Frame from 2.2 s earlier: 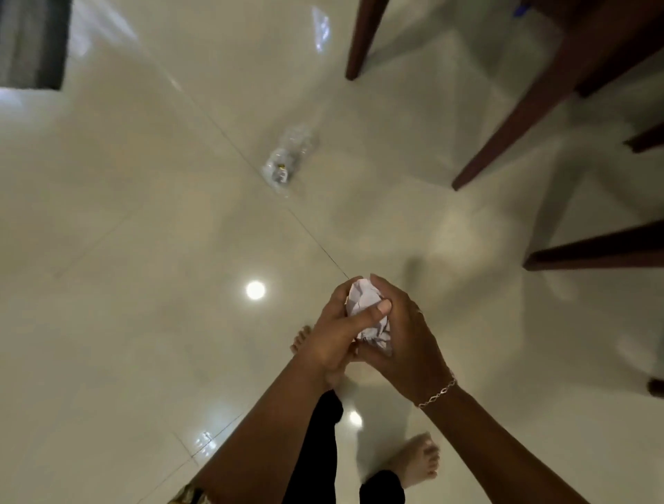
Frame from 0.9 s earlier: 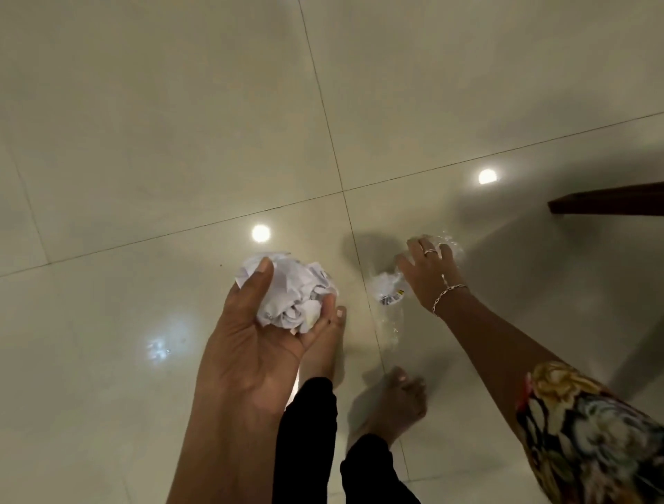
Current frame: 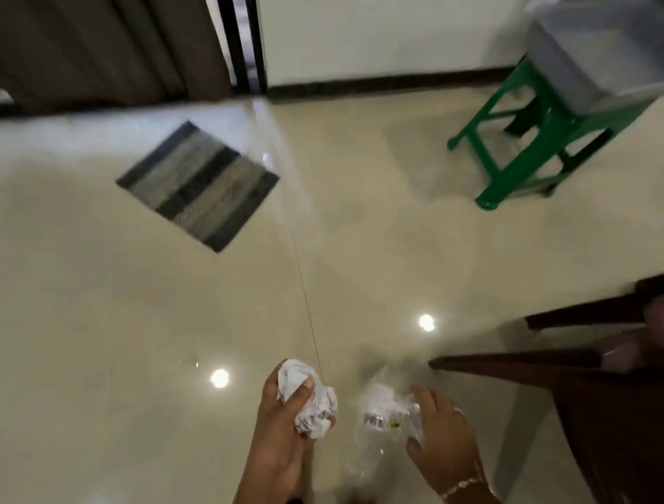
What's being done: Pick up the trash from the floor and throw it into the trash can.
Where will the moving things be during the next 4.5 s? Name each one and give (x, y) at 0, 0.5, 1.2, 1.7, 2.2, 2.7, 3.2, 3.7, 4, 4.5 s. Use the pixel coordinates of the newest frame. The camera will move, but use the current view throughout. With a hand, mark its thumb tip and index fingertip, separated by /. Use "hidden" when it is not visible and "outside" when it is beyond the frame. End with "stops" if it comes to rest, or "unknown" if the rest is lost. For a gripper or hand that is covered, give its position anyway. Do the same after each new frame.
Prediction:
crumpled white paper ball: (308, 397) (343, 181) outside outside outside outside outside outside outside outside
clear plastic wrapper with printed label: (388, 413) (505, 223) outside outside outside outside outside outside outside outside
left hand: (317, 385)/(312, 368) (370, 145)/(348, 129) outside outside outside outside outside outside outside outside
right hand: (406, 472)/(408, 398) (528, 274)/(551, 185) outside outside outside outside outside outside outside outside

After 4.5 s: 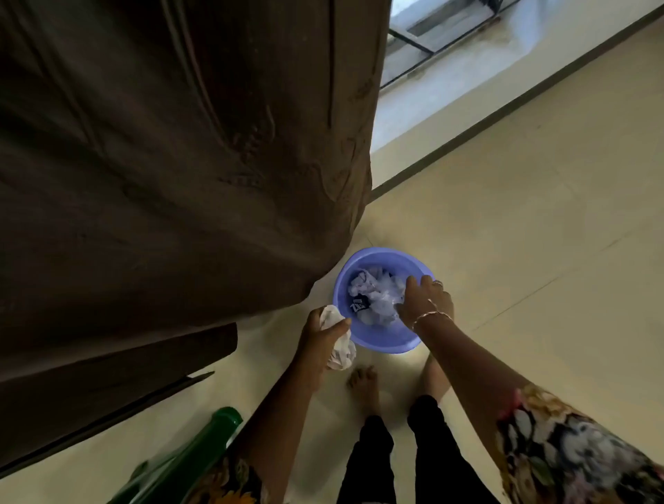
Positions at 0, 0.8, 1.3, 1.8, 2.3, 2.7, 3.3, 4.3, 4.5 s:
crumpled white paper ball: (338, 339) (487, 299) hidden hidden hidden hidden hidden hidden hidden
left hand: (354, 320)/(342, 316) (553, 347)/(497, 314) unknown
right hand: (401, 301)/(410, 280) outside unknown

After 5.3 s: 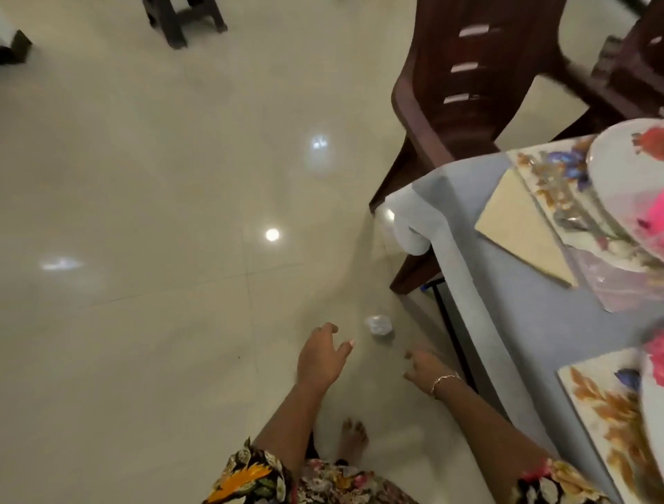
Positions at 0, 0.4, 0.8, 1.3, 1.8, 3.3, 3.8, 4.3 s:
small crumpled clear plastic wad: (379, 325) (379, 325) (371, 324) (381, 354) outside hidden hidden hidden
left hand: (352, 339)/(336, 328) (358, 317)/(351, 314) (362, 313)/(357, 315) (360, 326)/(355, 325) (414, 420)/(405, 402) unknown
right hand: (403, 373)/(405, 361) (378, 325)/(379, 316) (371, 329)/(372, 315) (378, 360)/(384, 337) outside/(473, 480) unknown

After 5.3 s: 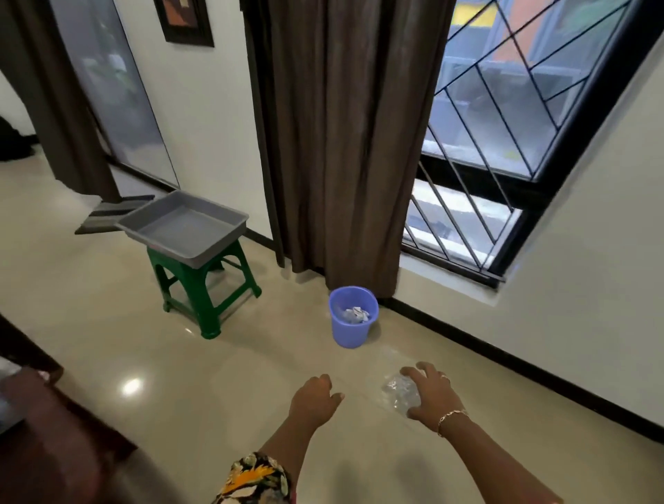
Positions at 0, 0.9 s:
small crumpled clear plastic wad: (402, 393) (364, 267)
left hand: (340, 391)/(327, 386) (339, 263)/(332, 266)
right hand: (404, 409)/(399, 367) (367, 271)/(360, 259)

